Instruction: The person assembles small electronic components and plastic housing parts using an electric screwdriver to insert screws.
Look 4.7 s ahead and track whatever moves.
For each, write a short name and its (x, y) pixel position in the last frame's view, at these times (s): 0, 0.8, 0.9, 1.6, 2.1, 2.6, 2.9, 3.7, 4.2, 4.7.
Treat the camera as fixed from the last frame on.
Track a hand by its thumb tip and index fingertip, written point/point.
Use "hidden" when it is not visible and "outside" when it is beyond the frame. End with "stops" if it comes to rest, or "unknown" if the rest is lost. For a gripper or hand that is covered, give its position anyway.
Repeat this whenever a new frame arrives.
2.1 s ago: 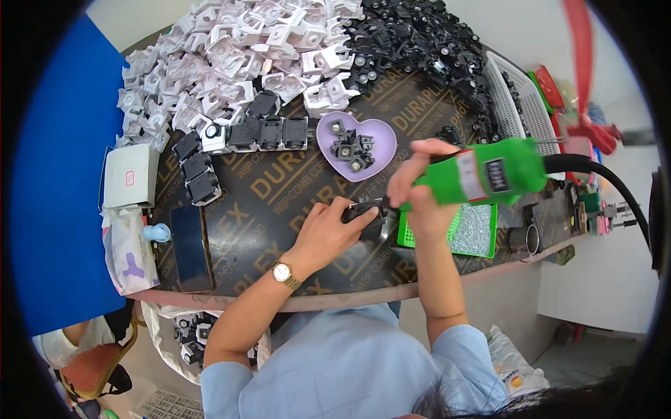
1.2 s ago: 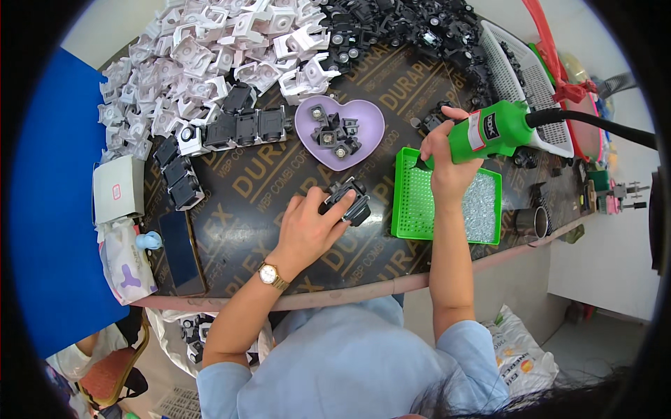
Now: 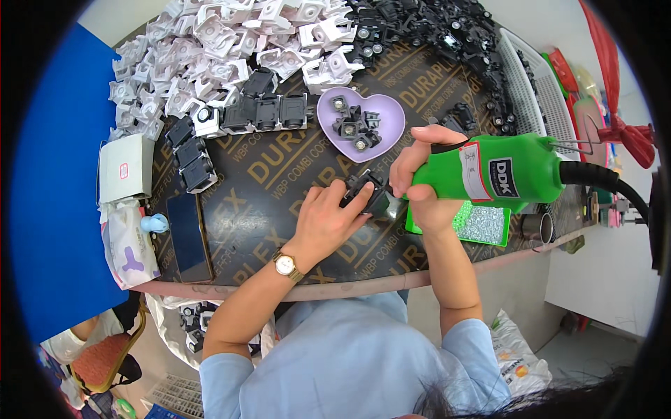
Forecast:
green electric screwdriver: (484, 171) (455, 161) (460, 156) (484, 178) (504, 143) (499, 138) (539, 172) (438, 203) (447, 208) (448, 209)
right hand: (405, 198)/(416, 123) (366, 186)/(392, 143) (371, 183)/(398, 146) (421, 205)/(422, 139) (467, 142)/(470, 110) (455, 139)/(463, 112) (502, 169)/(502, 121) (349, 225)/(369, 179) (362, 197)/(386, 176) (378, 229)/(390, 166)

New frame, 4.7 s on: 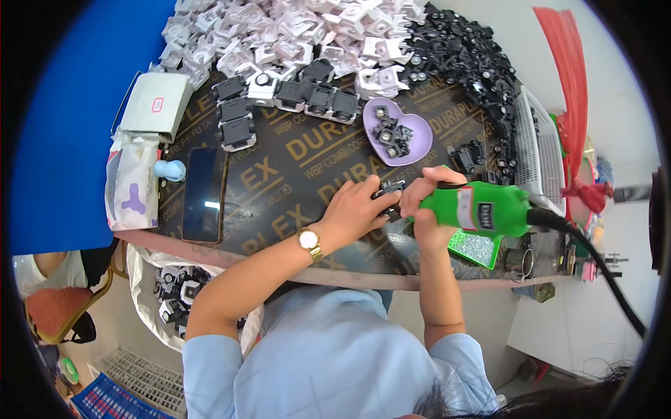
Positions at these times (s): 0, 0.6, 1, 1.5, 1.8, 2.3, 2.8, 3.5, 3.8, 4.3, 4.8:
green electric screwdriver: (474, 206) (517, 171) (508, 167) (529, 184) (546, 212) (545, 221) (537, 224) (534, 236) (537, 238) (534, 196) (509, 184)
black and white plastic housing assembly: (389, 198) (194, 294) (165, 307) (173, 295) hidden hidden hidden hidden hidden hidden hidden
black and white plastic housing assembly: (237, 133) (237, 133) (237, 133) (237, 133) (237, 133) (244, 131) (298, 162) (346, 199) (345, 207) (394, 198) (396, 206)
black and white plastic housing assembly: (233, 110) (233, 110) (233, 110) (233, 110) (233, 110) (236, 109) (292, 135) stops
left hand: (380, 218)/(396, 196) (175, 294)/(188, 253) (167, 310)/(161, 291) (180, 297)/(162, 276) (166, 282)/(155, 272) (241, 152)/(238, 138) (292, 180)/(297, 164) (340, 218)/(340, 190) (329, 221)/(340, 193) (373, 208)/(387, 194) (377, 218)/(400, 201)
right hand: (417, 214)/(434, 167) (486, 160)/(496, 144) (476, 156)/(488, 141) (503, 170)/(512, 149) (533, 205)/(533, 170) (535, 221)/(533, 181) (527, 227)/(527, 184) (518, 243)/(522, 195) (522, 245)/(526, 196) (514, 206)/(501, 146) (474, 192)/(469, 142)

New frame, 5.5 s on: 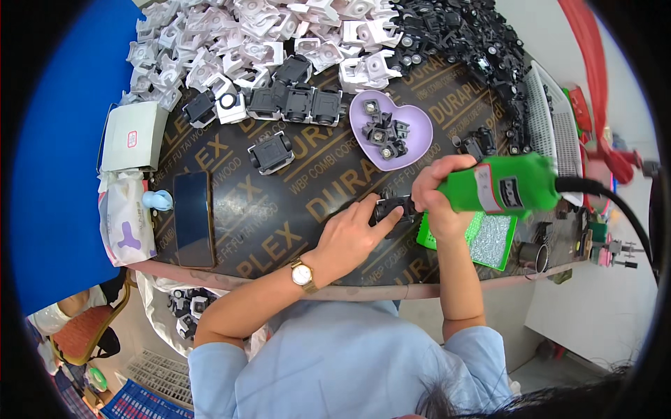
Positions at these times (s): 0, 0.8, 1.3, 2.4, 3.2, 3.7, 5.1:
green electric screwdriver: (495, 185) (505, 211) (532, 173) (545, 216) (462, 182) (458, 171) (526, 173)
right hand: (413, 197)/(438, 168) (435, 207)/(471, 149) (491, 159)/(509, 143) (509, 215)/(512, 154) (377, 206)/(400, 160) (380, 201)/(397, 166) (487, 158)/(503, 143)

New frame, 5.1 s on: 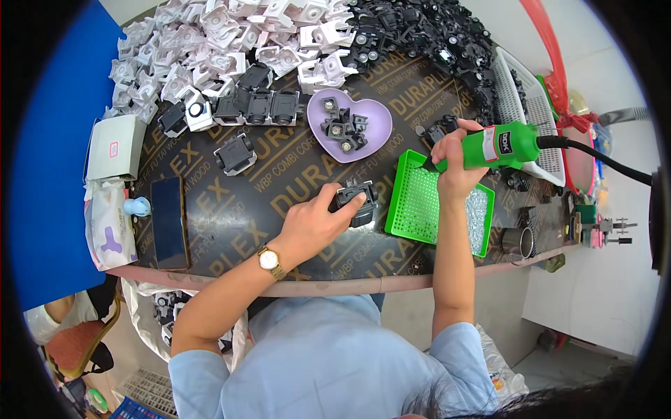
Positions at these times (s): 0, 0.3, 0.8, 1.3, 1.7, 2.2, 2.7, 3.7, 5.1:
green electric screwdriver: (490, 148) (486, 148) (505, 165) (479, 212) (459, 187) (466, 194) (517, 179) (489, 158) (439, 219)
left hand: (341, 216)/(362, 199) (341, 217)/(363, 197) (347, 219)/(360, 196) (352, 222)/(362, 197) (350, 224)/(363, 198) (351, 216)/(367, 203) (349, 223)/(364, 198) (349, 223)/(362, 200) (358, 222)/(366, 196)
right hand: (446, 137)/(461, 121) (440, 138)/(458, 121) (461, 148)/(480, 128) (408, 214)/(430, 159) (372, 189)/(401, 158) (397, 190)/(428, 158) (484, 178)/(494, 136) (451, 155)/(461, 128) (379, 251)/(392, 176)

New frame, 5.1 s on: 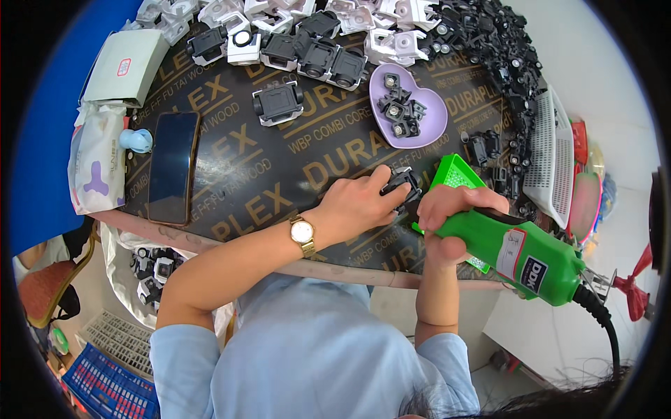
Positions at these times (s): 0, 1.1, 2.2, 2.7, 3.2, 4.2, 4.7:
green electric screwdriver: (508, 249) (504, 248) (538, 201) (534, 195) (554, 243) (561, 275) (556, 225)
black and white plastic housing assembly: (402, 189) (410, 184) (149, 297) (146, 277) hidden hidden hidden
black and white plastic housing assembly: (278, 103) (278, 103) (278, 103) (278, 103) (278, 103) (279, 108) (389, 190)
left hand: (388, 212)/(406, 189) (394, 211)/(411, 188) (141, 305)/(144, 273) (152, 280)/(132, 262) (202, 266)/(193, 242) (272, 125)/(274, 97) (363, 202)/(392, 187)
right hand: (444, 263)/(472, 191) (452, 244)/(474, 191) (511, 186)/(524, 160) (507, 180)/(516, 156) (540, 234)/(552, 196) (553, 275)/(564, 231) (533, 237)/(532, 162)

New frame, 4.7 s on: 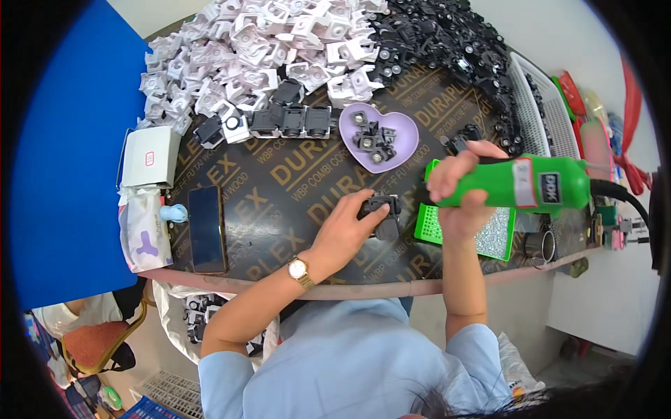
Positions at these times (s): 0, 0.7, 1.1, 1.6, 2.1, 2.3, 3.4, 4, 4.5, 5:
green electric screwdriver: (514, 183) (481, 174) (470, 166) (478, 184) (482, 194) (530, 200) (510, 172) (518, 196) (456, 181) (437, 174)
left hand: (364, 227)/(383, 207) (374, 231)/(392, 210) stops
right hand: (485, 203)/(473, 138) (417, 194)/(430, 141) (399, 190)/(417, 153) (417, 176)/(435, 157) (430, 190)/(450, 151) (494, 202)/(501, 148) (471, 167)/(486, 147) (489, 212)/(482, 144) (384, 213)/(395, 152) (365, 208)/(381, 162)

